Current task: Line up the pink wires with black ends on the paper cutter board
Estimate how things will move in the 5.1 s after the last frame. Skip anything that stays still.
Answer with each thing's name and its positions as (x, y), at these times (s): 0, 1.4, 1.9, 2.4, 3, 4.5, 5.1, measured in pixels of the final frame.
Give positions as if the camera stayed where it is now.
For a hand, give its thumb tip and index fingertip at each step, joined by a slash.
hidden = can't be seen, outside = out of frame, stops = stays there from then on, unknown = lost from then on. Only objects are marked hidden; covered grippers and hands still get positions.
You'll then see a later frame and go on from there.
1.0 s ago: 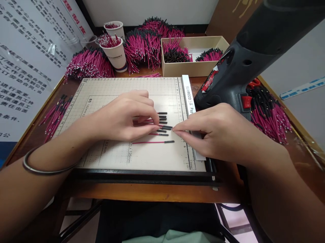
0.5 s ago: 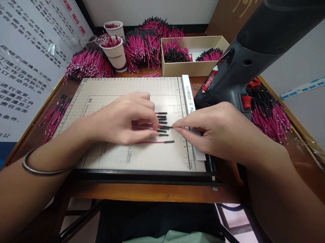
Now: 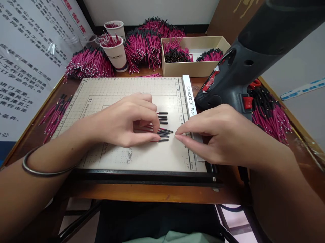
pink wire with black end: (150, 140) (147, 138) (147, 138) (149, 136) (148, 154) (147, 160) (148, 161)
left hand: (161, 135)/(152, 138) (154, 112)/(152, 115) (155, 114)/(153, 113) (154, 137)/(155, 136) (155, 151)/(153, 157) (158, 158)/(154, 163) (160, 158)/(156, 165)

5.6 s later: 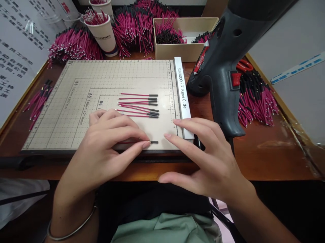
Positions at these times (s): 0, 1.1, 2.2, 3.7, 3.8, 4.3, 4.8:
pink wire with black end: (138, 113) (139, 114) (137, 132) stops
left hand: (148, 138)/(146, 145) (145, 116)/(145, 123) (144, 128)/(143, 135) (144, 122)/(141, 128) (143, 117)/(140, 123) (140, 129)/(140, 136) (140, 129)/(139, 135)
right hand: (160, 169)/(167, 135) (160, 172)/(165, 134) (159, 178)/(163, 137) (162, 182)/(166, 131) (168, 174)/(169, 125) (181, 172)/(166, 134) (175, 178)/(162, 138)

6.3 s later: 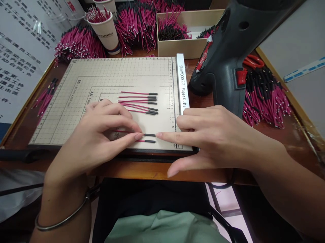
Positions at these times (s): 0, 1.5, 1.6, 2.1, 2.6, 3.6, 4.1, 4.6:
pink wire with black end: (138, 110) (138, 110) (136, 111) (136, 111) (133, 126) stops
left hand: (140, 131)/(138, 137) (139, 111)/(138, 118) (142, 108)/(141, 116) (143, 110)/(141, 117) (144, 126)/(142, 132) (144, 126)/(142, 132) (144, 124)/(141, 129) (145, 119)/(142, 124)
right hand: (167, 175)/(159, 138) (164, 146)/(166, 127) (165, 138)/(166, 124) (165, 134)/(169, 124) (163, 151)/(162, 131) (163, 159)/(158, 132) (163, 158)/(161, 132) (162, 154)/(163, 131)

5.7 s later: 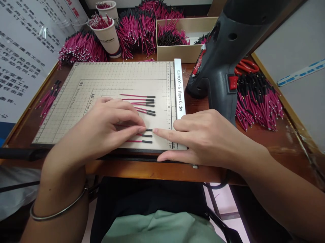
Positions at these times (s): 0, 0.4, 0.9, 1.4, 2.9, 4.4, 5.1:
pink wire with black end: (138, 109) (138, 109) (138, 109) (138, 109) (138, 109) (132, 119) (132, 121)
left hand: (145, 127)/(142, 133) (144, 129)/(142, 134) (144, 127)/(138, 133) (141, 128)/(137, 133) (140, 126)/(137, 131) (143, 120)/(141, 126) (143, 121)/(139, 126)
right hand: (158, 158)/(158, 133) (158, 156)/(161, 134) (158, 156)/(159, 133) (158, 157)/(158, 133) (157, 158)/(158, 133) (156, 152)/(156, 123) (156, 153)/(155, 125)

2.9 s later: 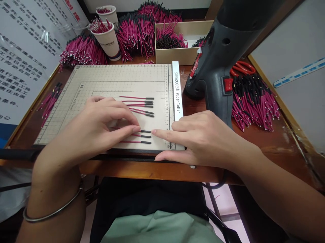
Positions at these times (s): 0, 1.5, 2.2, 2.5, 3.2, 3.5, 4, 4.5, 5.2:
pink wire with black end: (136, 111) (131, 120) (131, 122) stops
pink wire with black end: (136, 109) (136, 109) (136, 109) (136, 109) (136, 109) (135, 108) (133, 116) stops
left hand: (139, 127)/(135, 132) (141, 122)/(139, 127) (141, 122)/(138, 127) (142, 123)/(139, 128) (142, 125)/(139, 129) (145, 111)/(141, 116) (144, 113)/(141, 119) (139, 118)/(137, 123) (139, 117)/(137, 122)
right hand: (155, 158)/(156, 134) (154, 152)/(154, 124) (154, 153)/(153, 126) (155, 153)/(154, 126) (155, 152)/(154, 125) (156, 143)/(158, 117) (154, 144)/(156, 119) (153, 149)/(155, 122) (153, 149)/(154, 122)

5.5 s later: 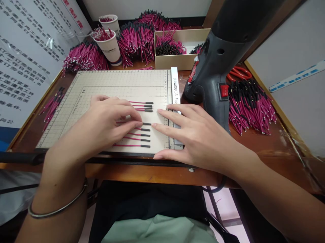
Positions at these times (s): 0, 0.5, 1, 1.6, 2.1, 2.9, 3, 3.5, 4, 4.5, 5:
pink wire with black end: (135, 110) (134, 110) (133, 114) (133, 116) stops
left hand: (139, 121)/(137, 126) (141, 110)/(139, 116) (144, 113)/(141, 119) (141, 114)/(139, 119) (142, 113)/(140, 119) (142, 112)/(140, 117) (143, 108)/(140, 115) stops
right hand: (153, 153)/(154, 126) (151, 149)/(158, 116) (151, 152)/(155, 119) (151, 152)/(153, 120) (151, 152)/(154, 120) (149, 147)/(156, 112) (149, 145)/(157, 110) (148, 143)/(155, 113) (148, 146)/(154, 115) (148, 145)/(154, 115) (147, 145)/(155, 111)

